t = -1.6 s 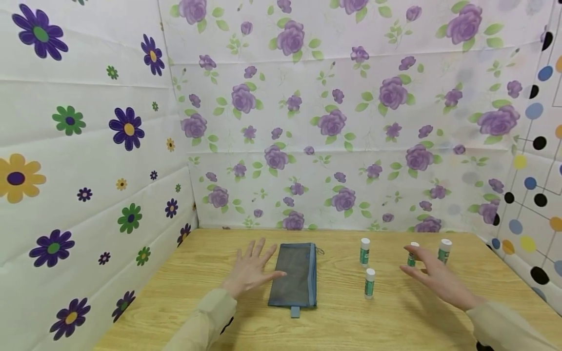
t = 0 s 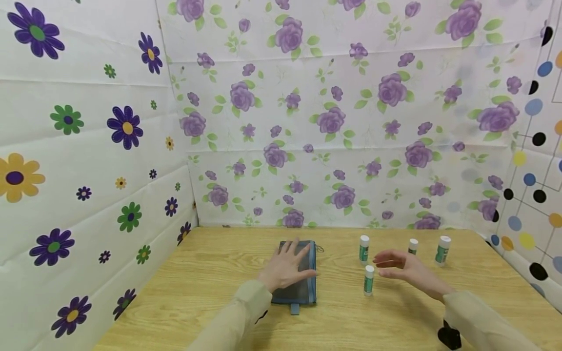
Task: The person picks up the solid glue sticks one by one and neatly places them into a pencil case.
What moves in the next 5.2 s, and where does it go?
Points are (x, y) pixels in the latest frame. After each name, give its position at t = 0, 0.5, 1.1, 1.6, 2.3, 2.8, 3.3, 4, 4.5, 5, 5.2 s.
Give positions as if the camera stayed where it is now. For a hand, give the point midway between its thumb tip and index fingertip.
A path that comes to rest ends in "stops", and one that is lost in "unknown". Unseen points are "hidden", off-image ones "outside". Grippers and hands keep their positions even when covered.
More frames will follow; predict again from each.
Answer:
green and white glue stick: (369, 280) (369, 280) (369, 280) (369, 280) (369, 280) (368, 279) (366, 277) (364, 275) (358, 272) (352, 270) (351, 268)
left hand: (309, 255) (315, 258) (313, 259) (313, 260) (309, 261) (308, 261) (306, 262) (304, 263) (301, 261) stops
right hand: (372, 260) (370, 262) (364, 265) (361, 267) (360, 269) (360, 269) (360, 267) (356, 263) (352, 260) (346, 257) (344, 257)

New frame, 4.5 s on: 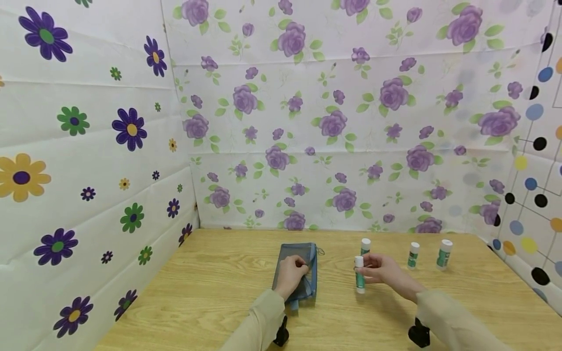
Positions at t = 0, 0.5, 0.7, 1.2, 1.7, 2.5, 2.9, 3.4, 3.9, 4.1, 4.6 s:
green and white glue stick: (359, 275) (353, 273) (352, 271) (345, 269) (336, 268) (324, 264) (319, 267) (315, 268) stops
right hand: (353, 263) (347, 260) (345, 259) (338, 256) (329, 256) (318, 253) (315, 255) (312, 257) (310, 259) stops

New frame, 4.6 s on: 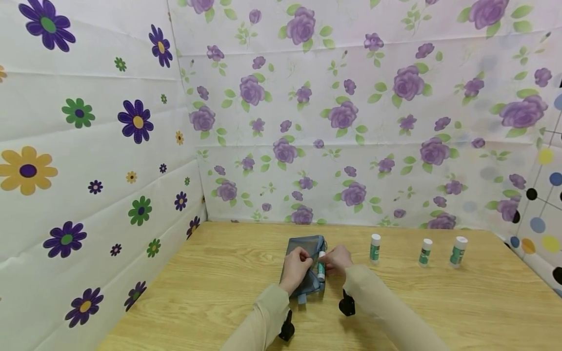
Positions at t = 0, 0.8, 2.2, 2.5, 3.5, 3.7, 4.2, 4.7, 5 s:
right hand: (318, 258) (321, 255) (348, 254) (354, 254) (372, 253) (375, 251) (375, 248) stops

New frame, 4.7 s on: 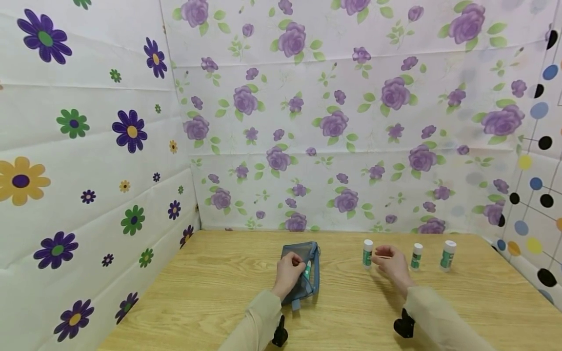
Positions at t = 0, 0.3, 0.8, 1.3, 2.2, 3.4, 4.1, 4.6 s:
green and white glue stick: (367, 253) (367, 253) (367, 253) (367, 253) (366, 254) (357, 256) (351, 258) (348, 262)
right hand: (368, 251) (367, 249) (365, 247) (365, 247) (362, 246) (353, 245) (349, 247) (346, 250)

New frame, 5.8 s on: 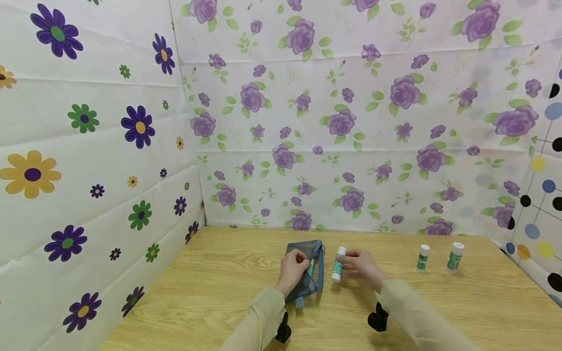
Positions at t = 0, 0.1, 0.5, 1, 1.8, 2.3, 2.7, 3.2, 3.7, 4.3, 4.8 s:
green and white glue stick: (339, 263) (336, 264) (331, 264) (325, 266) (321, 267) (319, 268) (319, 268) (315, 269) stops
right hand: (335, 254) (333, 254) (328, 253) (322, 255) (317, 257) (315, 258) (313, 260) (314, 261) (315, 260) (320, 254) (328, 252)

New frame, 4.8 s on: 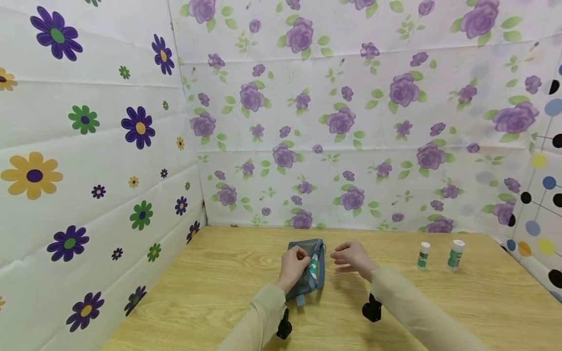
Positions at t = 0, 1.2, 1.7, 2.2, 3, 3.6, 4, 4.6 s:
right hand: (328, 250) (355, 250) (363, 250) (375, 252) (392, 259) (406, 260) (414, 258) (421, 254)

